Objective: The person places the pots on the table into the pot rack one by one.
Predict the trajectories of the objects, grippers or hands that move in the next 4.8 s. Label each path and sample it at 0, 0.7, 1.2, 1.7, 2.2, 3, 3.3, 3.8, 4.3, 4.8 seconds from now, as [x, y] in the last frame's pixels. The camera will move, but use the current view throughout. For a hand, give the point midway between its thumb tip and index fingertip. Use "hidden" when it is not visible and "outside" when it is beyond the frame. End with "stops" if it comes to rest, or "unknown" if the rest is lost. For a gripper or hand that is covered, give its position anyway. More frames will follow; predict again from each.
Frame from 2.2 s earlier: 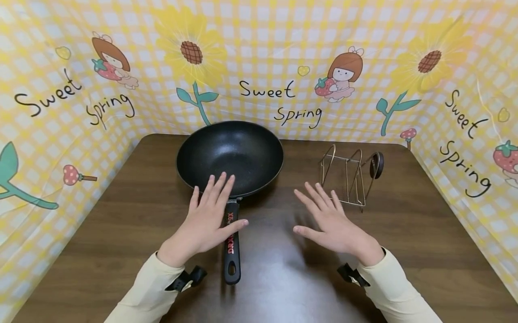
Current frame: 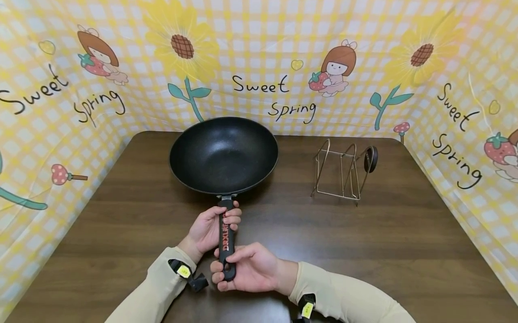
black wok with handle: [223, 160] [221, 154] [215, 138] [209, 132] [231, 113] [239, 105] [238, 105] [243, 97] [267, 97] [297, 92]
left hand: [223, 204] [224, 207] [227, 206] [234, 207] [252, 201] [266, 204] [269, 204] [275, 201] [292, 202] [307, 208]
right hand: [214, 255] [215, 249] [222, 250] [237, 250] [249, 245] [253, 244] [261, 244] [270, 243] [287, 242] [302, 248]

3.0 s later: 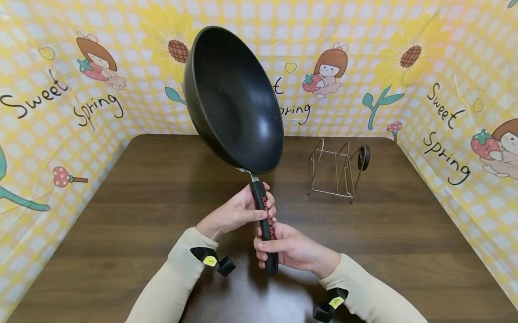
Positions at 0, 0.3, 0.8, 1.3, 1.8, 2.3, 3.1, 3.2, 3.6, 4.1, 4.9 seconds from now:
black wok with handle: [234, 106] [234, 107] [238, 98] [261, 98] [289, 94] [324, 88] [371, 91] [373, 94] [367, 102] [367, 110] [369, 127]
left hand: [262, 201] [264, 201] [270, 198] [286, 199] [301, 204] [321, 202] [346, 202] [346, 203] [347, 206] [347, 206] [346, 211]
right hand: [249, 240] [257, 239] [265, 238] [282, 237] [297, 242] [313, 242] [331, 239] [332, 240] [333, 241] stops

